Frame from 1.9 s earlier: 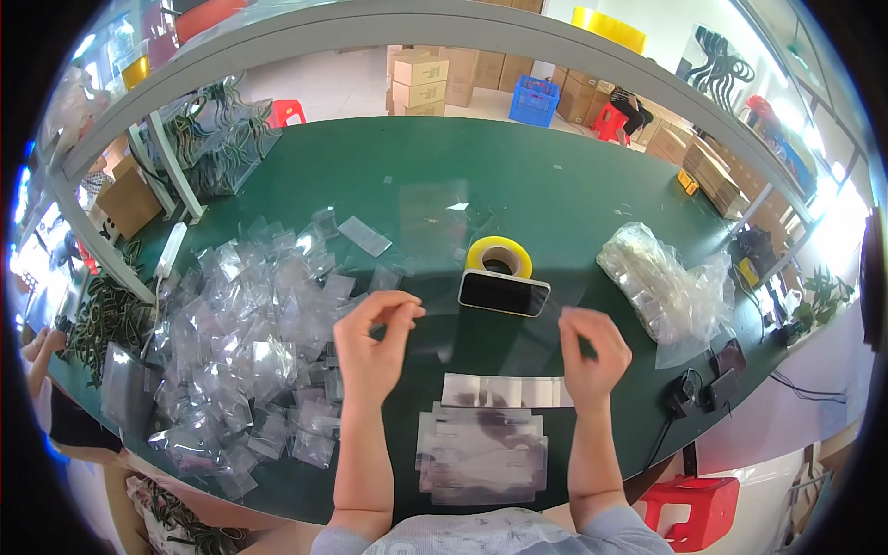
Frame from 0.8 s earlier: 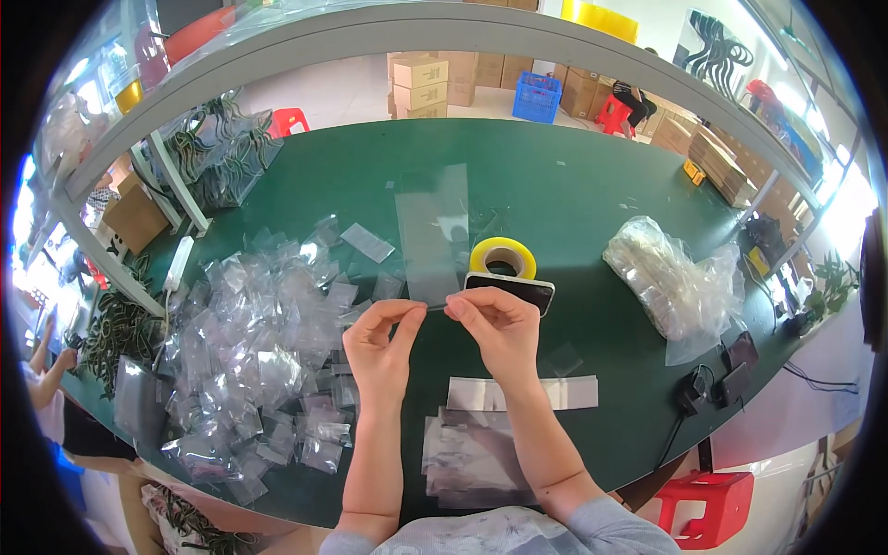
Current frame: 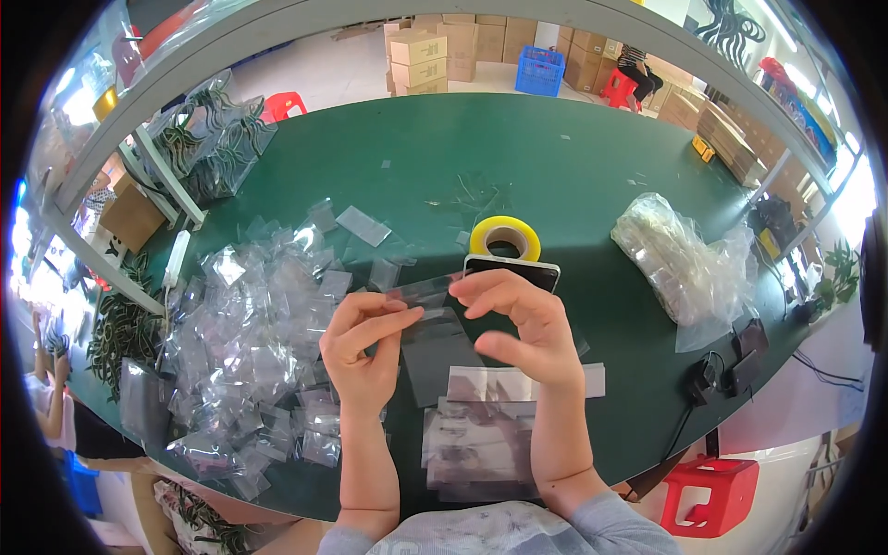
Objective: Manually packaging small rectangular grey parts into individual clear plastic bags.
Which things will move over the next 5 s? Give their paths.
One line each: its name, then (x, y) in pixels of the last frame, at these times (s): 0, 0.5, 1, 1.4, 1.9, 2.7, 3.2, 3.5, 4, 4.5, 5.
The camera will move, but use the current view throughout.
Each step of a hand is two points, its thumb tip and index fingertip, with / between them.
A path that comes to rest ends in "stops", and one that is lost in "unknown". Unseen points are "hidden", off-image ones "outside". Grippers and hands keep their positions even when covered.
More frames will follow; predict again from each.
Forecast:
clear plastic bag: (433, 326) (423, 309) (419, 296) (439, 288) (441, 317) (435, 308) (435, 301) (434, 302) (285, 282) hidden hidden
clear plastic bag: (579, 348) (579, 348) (579, 348) (579, 348) (579, 348) (579, 348) (579, 348) (579, 348) (559, 353) (549, 355) (558, 358)
left hand: (400, 321)/(414, 311) (433, 351)/(436, 321) (434, 346)/(429, 339) (440, 344)/(443, 317) (433, 348)/(441, 336) (431, 324)/(427, 309) (433, 331)/(431, 306) (427, 328)/(427, 302) (306, 308)/(289, 282) (379, 325)/(375, 297) (403, 331)/(403, 305)
right hand: (475, 348)/(465, 302) (456, 357)/(452, 320) (453, 357)/(446, 328) (464, 344)/(458, 315) (462, 347)/(462, 339) (452, 326)/(445, 308) (461, 326)/(457, 305) (459, 320)/(452, 300) (460, 309)/(459, 281) (513, 399)/(510, 390) (516, 399)/(517, 391)

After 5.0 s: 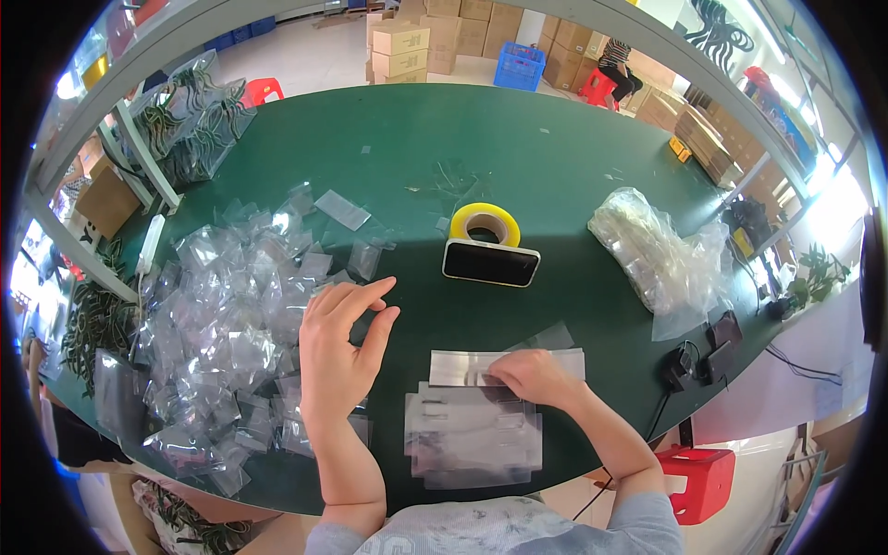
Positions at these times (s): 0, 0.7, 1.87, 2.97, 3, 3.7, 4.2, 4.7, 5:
clear plastic bag: (538, 344) (441, 223) (428, 286) (442, 292) (442, 295) (442, 279) (436, 280) (428, 274) (412, 296)
left hand: (392, 311)/(393, 284) (432, 299)/(429, 293) (429, 342)/(437, 307) (442, 330)/(437, 306) (442, 331)/(438, 306) (443, 340)/(447, 311) (429, 308)/(432, 293) (427, 305)/(426, 273) (384, 293)/(386, 275)
right hand: (497, 384)/(498, 377) (467, 290)/(467, 293) (456, 338)/(455, 305) (460, 329)/(459, 303) (460, 329)/(460, 303) (472, 321)/(464, 309) (450, 308)/(447, 294) (448, 303)/(447, 280) (444, 299)/(444, 276)

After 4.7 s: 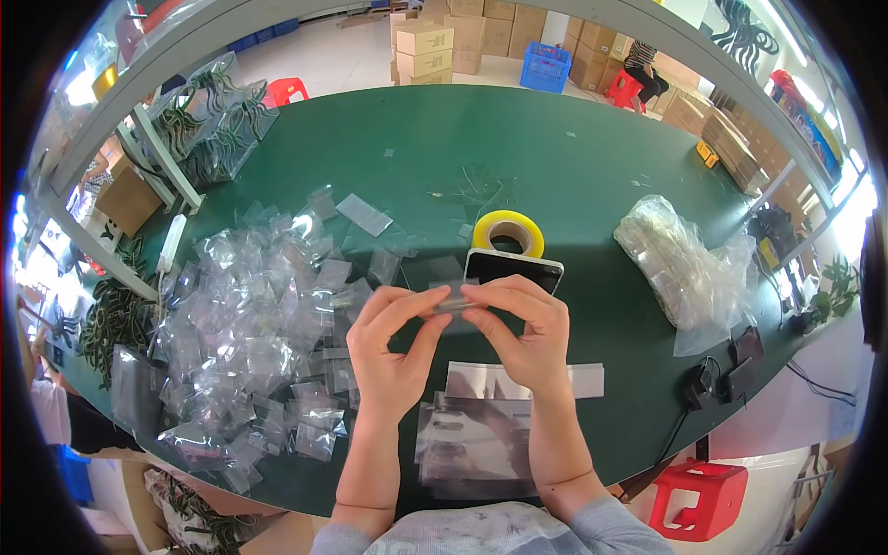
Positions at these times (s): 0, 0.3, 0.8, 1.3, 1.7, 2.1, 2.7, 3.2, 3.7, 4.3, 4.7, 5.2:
clear plastic bag: (444, 291) (427, 314) hidden hidden hidden hidden hidden hidden hidden hidden hidden hidden
clear plastic bag: hidden hidden hidden (503, 366) (501, 376) (505, 380) (491, 278) (417, 221) (412, 225) (424, 307) (435, 324) (429, 303)
left hand: (444, 321)/(443, 289) (400, 307)/(402, 290) (326, 300)/(315, 267) (393, 315)/(393, 291) (419, 326)/(423, 302) (426, 333)/(427, 310) (465, 340)/(468, 318) (434, 304)/(435, 300) (435, 305)/(408, 262) (401, 312)/(417, 299) (432, 349)/(427, 315) (435, 345)/(434, 333)
right hand: (465, 319)/(464, 296) (461, 315)/(461, 292) (501, 404)/(500, 392) (517, 379)/(514, 375) (506, 389)/(505, 385) (505, 382)/(508, 379) (511, 310)/(514, 310) (464, 294)/(465, 290) (457, 297)/(466, 264) (450, 332)/(439, 293) (454, 350)/(447, 316) (459, 344)/(451, 324)

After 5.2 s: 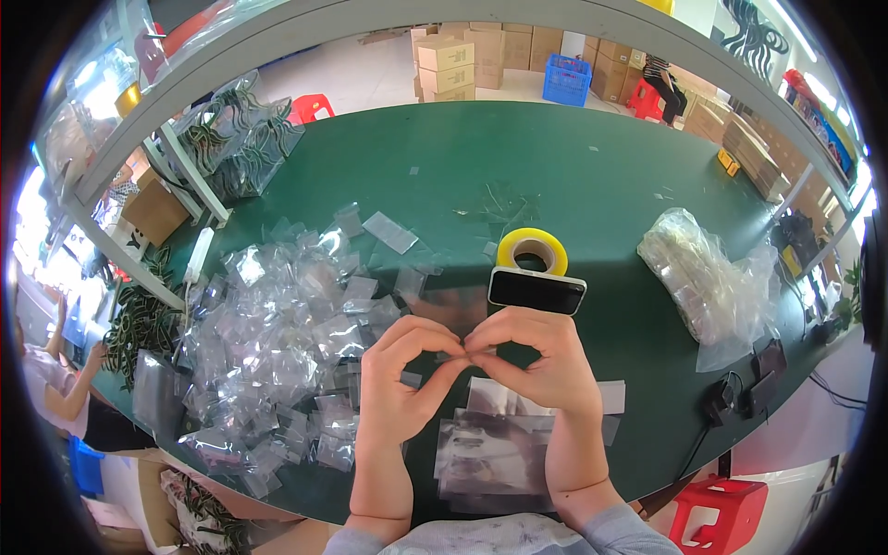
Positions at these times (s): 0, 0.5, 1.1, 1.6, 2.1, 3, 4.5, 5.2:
clear plastic bag: (451, 322) (456, 317) (453, 313) (453, 329) (436, 352) hidden hidden hidden
clear plastic bag: (605, 430) (605, 430) (605, 430) (605, 430) (605, 430) (555, 398) (436, 313) (448, 336)
left hand: (456, 363)/(455, 352) (460, 361)/(455, 344) (449, 357)/(443, 323) (447, 337)/(446, 319) (422, 338)/(421, 327) (404, 344)/(407, 322) (419, 324)/(422, 312) (453, 363)/(446, 336)
right hand: (479, 363)/(472, 343) (475, 363)/(474, 341) (476, 353)/(465, 330) (469, 333)/(466, 312) (462, 340)/(459, 317) (554, 405)/(550, 402) (467, 325)/(461, 303) (470, 361)/(465, 334)

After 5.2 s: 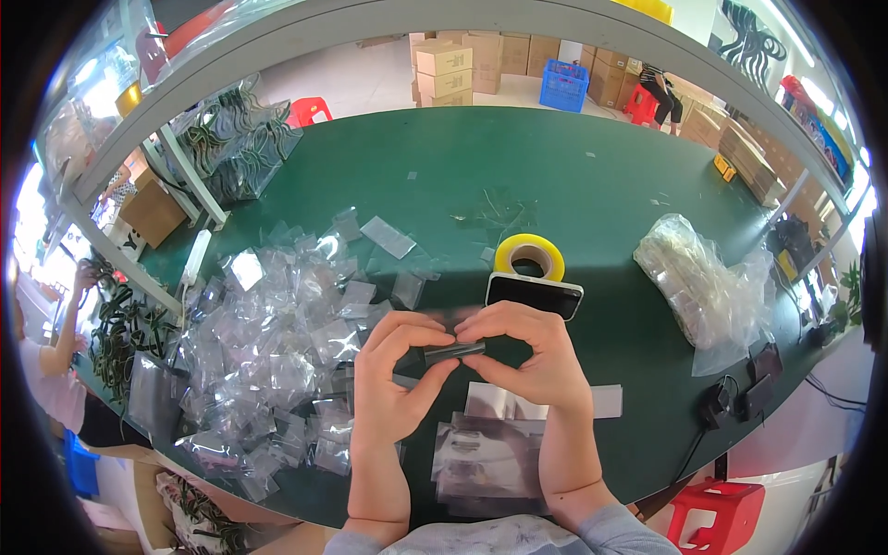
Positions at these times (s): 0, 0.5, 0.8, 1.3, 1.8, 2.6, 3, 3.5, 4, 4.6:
clear plastic bag: (451, 340) (451, 344) (450, 349) (445, 331) (452, 321) (447, 335) (442, 311) (449, 331) (447, 313) (453, 346)
left hand: (452, 367)/(446, 341) (459, 369)/(447, 346) (459, 372)/(449, 352) (444, 365)/(438, 358) (453, 361)/(444, 336) (447, 371)/(447, 348) (446, 353)/(445, 324) (443, 337)/(443, 322) (446, 352)/(446, 325) (438, 341)/(439, 321)
right hand: (470, 365)/(464, 338) (472, 367)/(464, 341) (472, 368)/(465, 346) (472, 357)/(469, 349) (471, 360)/(466, 331) (480, 366)/(473, 356) (464, 352)/(462, 329) (462, 336)/(463, 327) (468, 343)/(470, 324) (463, 337)/(460, 314)

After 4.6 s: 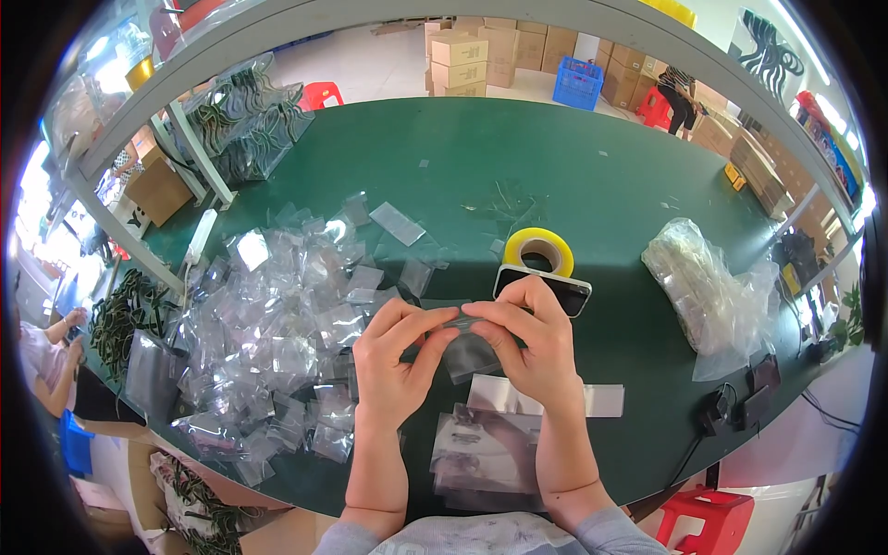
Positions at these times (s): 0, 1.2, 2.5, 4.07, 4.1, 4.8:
clear plastic bag: hidden hidden (533, 387) (428, 226) (424, 226) (424, 308)
left hand: (448, 330)/(451, 310) (396, 325)/(388, 294) (428, 341)/(426, 316) (437, 309)/(424, 286) (434, 309)/(422, 285) (408, 326)/(418, 311)
right hand: (473, 328)/(473, 304) (529, 418)/(528, 405) (538, 401)/(541, 395) (459, 303)/(465, 276) (456, 303)/(462, 275) (466, 313)/(448, 298)

